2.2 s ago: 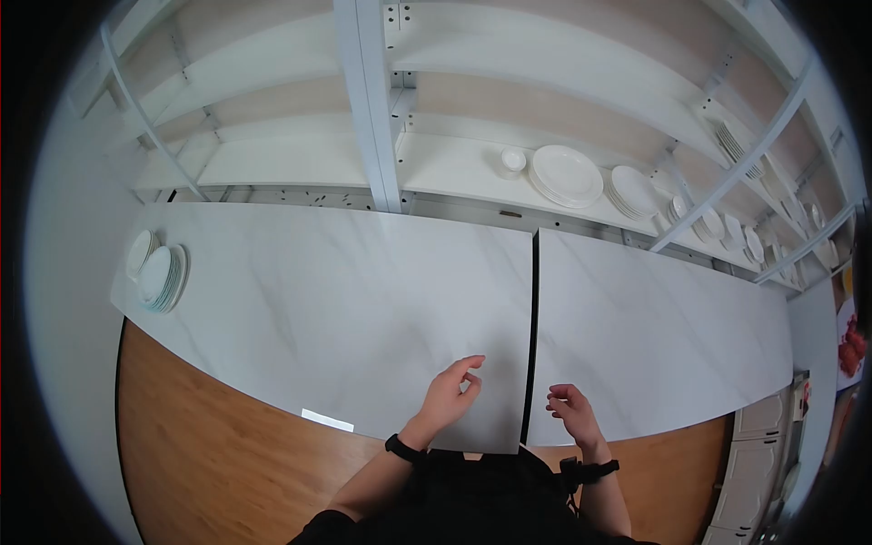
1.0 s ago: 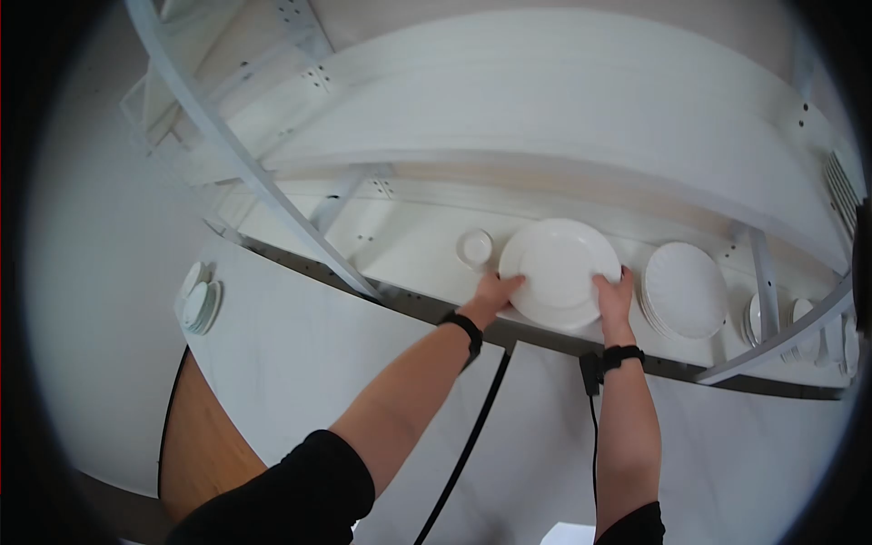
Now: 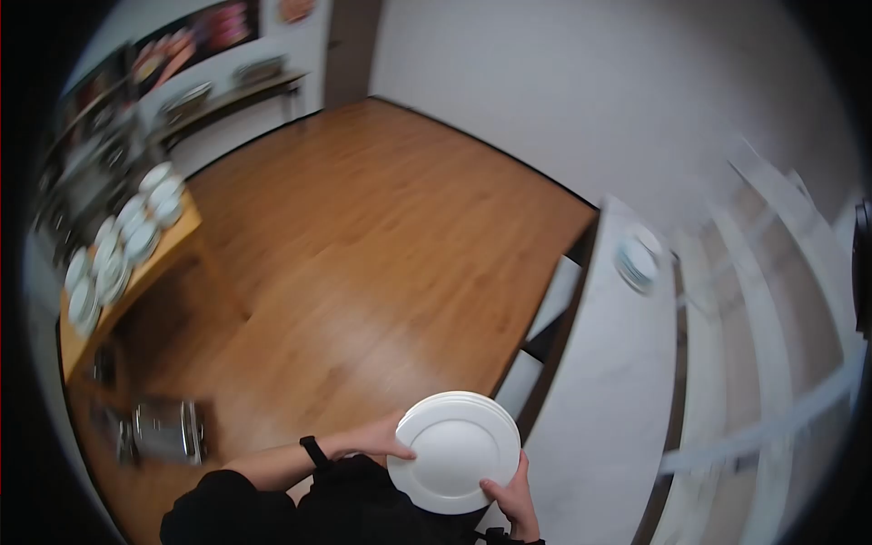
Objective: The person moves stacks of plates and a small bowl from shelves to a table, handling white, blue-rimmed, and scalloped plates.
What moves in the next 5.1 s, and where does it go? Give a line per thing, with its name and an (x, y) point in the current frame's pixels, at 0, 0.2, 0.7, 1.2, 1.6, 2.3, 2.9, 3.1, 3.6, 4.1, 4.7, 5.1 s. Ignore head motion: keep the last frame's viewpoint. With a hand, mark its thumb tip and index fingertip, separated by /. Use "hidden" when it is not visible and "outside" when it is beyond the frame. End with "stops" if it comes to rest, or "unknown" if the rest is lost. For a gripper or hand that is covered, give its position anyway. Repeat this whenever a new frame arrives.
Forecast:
stack of large white plates: (454, 452) (344, 407) (231, 341) (187, 291) (116, 280) (94, 241) (100, 248) stops
left hand: (421, 454)/(430, 420) (337, 418)/(335, 394) (236, 370)/(228, 376) (201, 333)/(200, 350) (120, 307)/(121, 315) (94, 262)/(94, 278) (101, 266)/(101, 281) (102, 267)/(100, 279) (97, 268)/(94, 277) (83, 274)/(82, 274) (95, 305)/(91, 310) (127, 364)/(129, 380)
right hand: (482, 479)/(511, 448) (409, 429)/(420, 389) (287, 343)/(281, 316) (220, 280)/(213, 268) (147, 272)/(146, 265) (112, 233)/(116, 228) (110, 235)/(112, 235) (113, 237)/(117, 237) (117, 241)/(121, 233) (121, 235)/(123, 222) (117, 245)/(114, 240) (104, 307)/(98, 312)

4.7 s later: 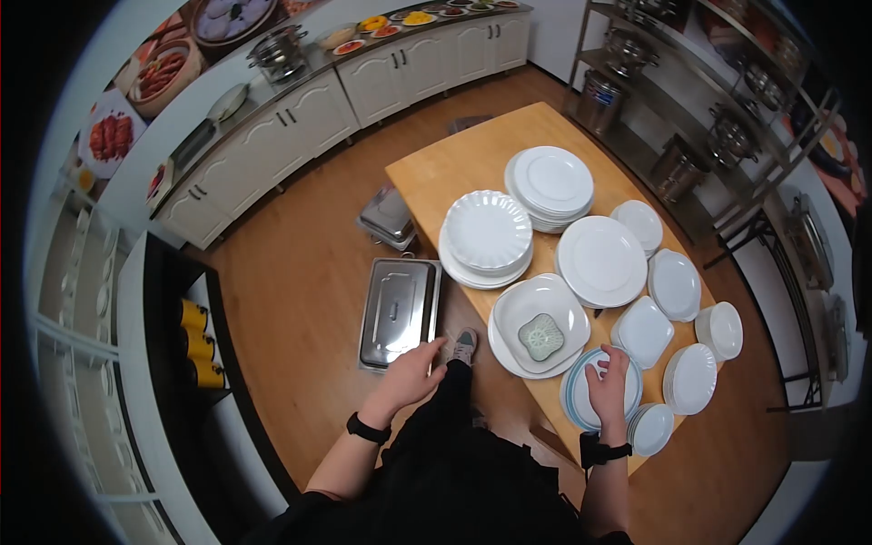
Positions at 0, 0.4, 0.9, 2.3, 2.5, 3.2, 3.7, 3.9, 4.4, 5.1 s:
left hand: (443, 369)/(442, 341) (340, 471)/(331, 456) outside outside outside outside outside outside outside outside
right hand: (589, 369)/(603, 348) (433, 407)/(425, 389) outside/(263, 538) unknown

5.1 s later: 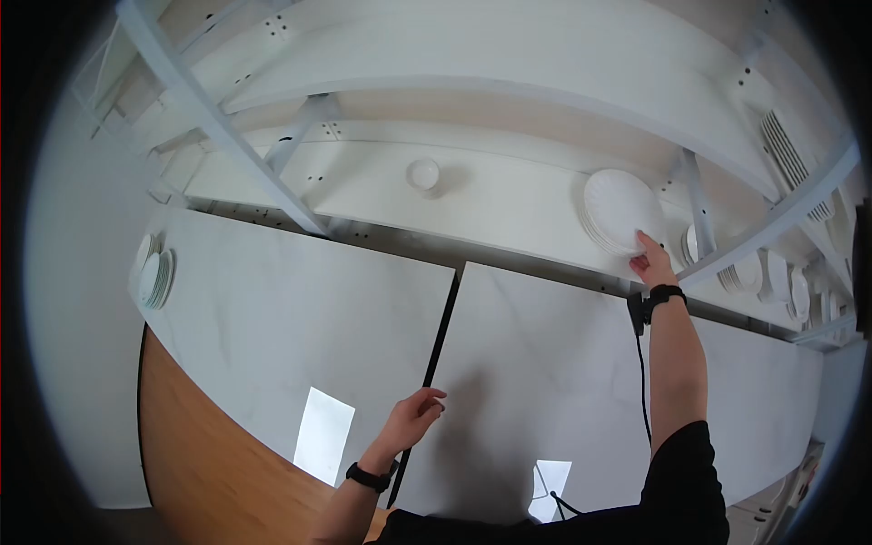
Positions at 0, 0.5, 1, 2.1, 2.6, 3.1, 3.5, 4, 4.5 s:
stack of white scalloped plates: (623, 211) (603, 251) (580, 274) outside outside hidden hidden hidden hidden
left hand: (436, 408)/(440, 397) (560, 289)/(552, 286) (559, 286)/(554, 273) outside outside outside unknown
right hand: (637, 232)/(637, 239) (600, 284)/(602, 283) (622, 285)/(621, 280) outside/(462, 531) outside outside outside unknown

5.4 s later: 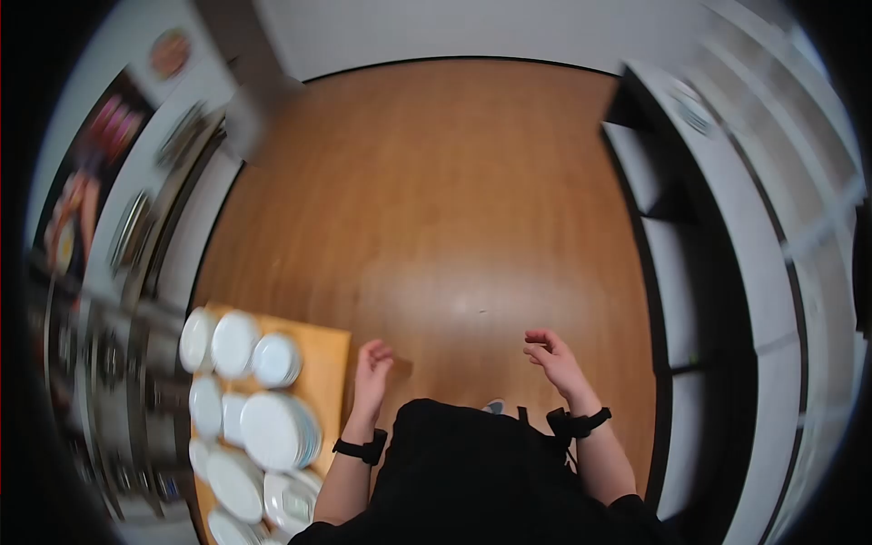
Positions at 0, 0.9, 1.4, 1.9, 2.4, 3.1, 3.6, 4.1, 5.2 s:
small white bowl: (814, 308) (814, 308) (814, 308) (814, 308) (814, 310) (783, 278) (748, 226) (700, 186) (634, 294)
left hand: (388, 361)/(380, 342) (702, 284)/(702, 284) (762, 308)/(760, 309) (798, 302)/(800, 299) (817, 302)/(808, 299) (782, 278)/(777, 277) (738, 216)/(734, 225) (681, 184)/(679, 185) (614, 311)/(601, 308)
right hand: (528, 349)/(527, 337) (730, 337)/(729, 333) (762, 341)/(761, 338) (809, 316)/(810, 320) (816, 319)/(812, 325) (780, 282)/(778, 278) (745, 225)/(738, 217) (707, 209)/(692, 173) (644, 297)/(612, 298)

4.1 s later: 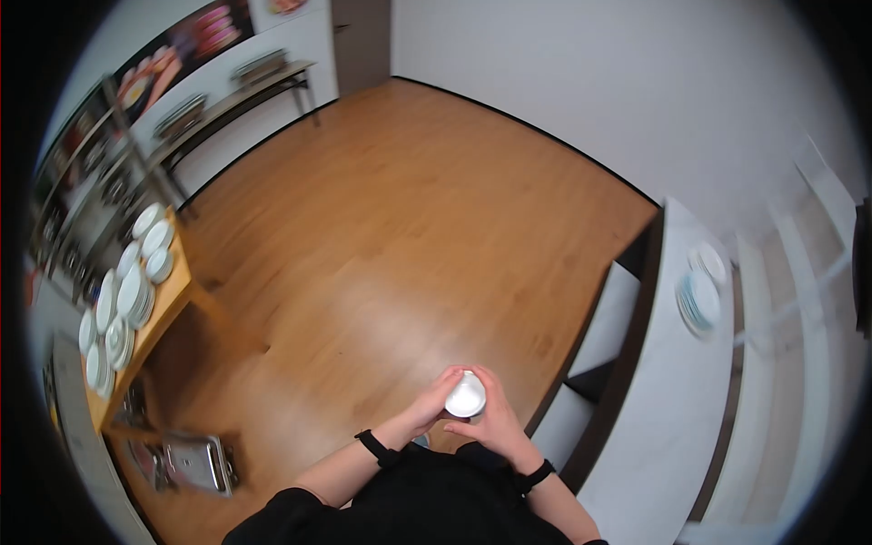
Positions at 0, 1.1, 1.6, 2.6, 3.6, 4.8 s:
small white bowl: (465, 394) (247, 396) (160, 388) (95, 333) (106, 331) (95, 332)
left hand: (458, 371)/(471, 371) (244, 393)/(252, 387) (163, 388)/(170, 382) (99, 336)/(103, 335) (103, 336)/(113, 337) (162, 432)/(168, 439)
right hand: (446, 428)/(474, 368) (270, 413)/(244, 382) (180, 397)/(162, 378) (100, 337)/(106, 333) (114, 333)/(117, 331) (124, 362)/(124, 367)

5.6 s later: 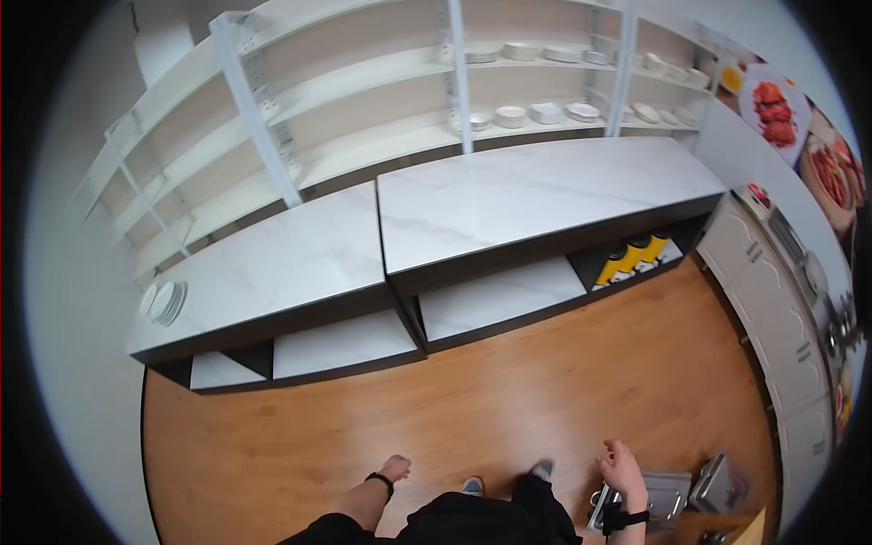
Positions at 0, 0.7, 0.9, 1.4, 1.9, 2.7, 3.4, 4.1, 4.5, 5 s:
stack of white fluted plates: (478, 54) (478, 54) (478, 54) (478, 54) (478, 54) (490, 62) (579, 186) (720, 327) (744, 390) (790, 399)
left hand: (409, 462)/(409, 466) (443, 382)/(443, 382) (482, 272)/(485, 269) (521, 224)/(520, 216) (482, 58)/(467, 55) (481, 64)/(464, 63) (559, 180)/(552, 182) (719, 303)/(721, 304) (752, 371)/(751, 376) (798, 385)/(795, 392)
right hand: (598, 459)/(608, 444) (603, 272)/(601, 263) (587, 232)/(585, 224) (563, 188)/(560, 184) (500, 57)/(500, 58) (507, 60)/(505, 63) (600, 188)/(596, 189) (722, 351)/(734, 360) (739, 406)/(745, 428) (790, 406)/(786, 430)

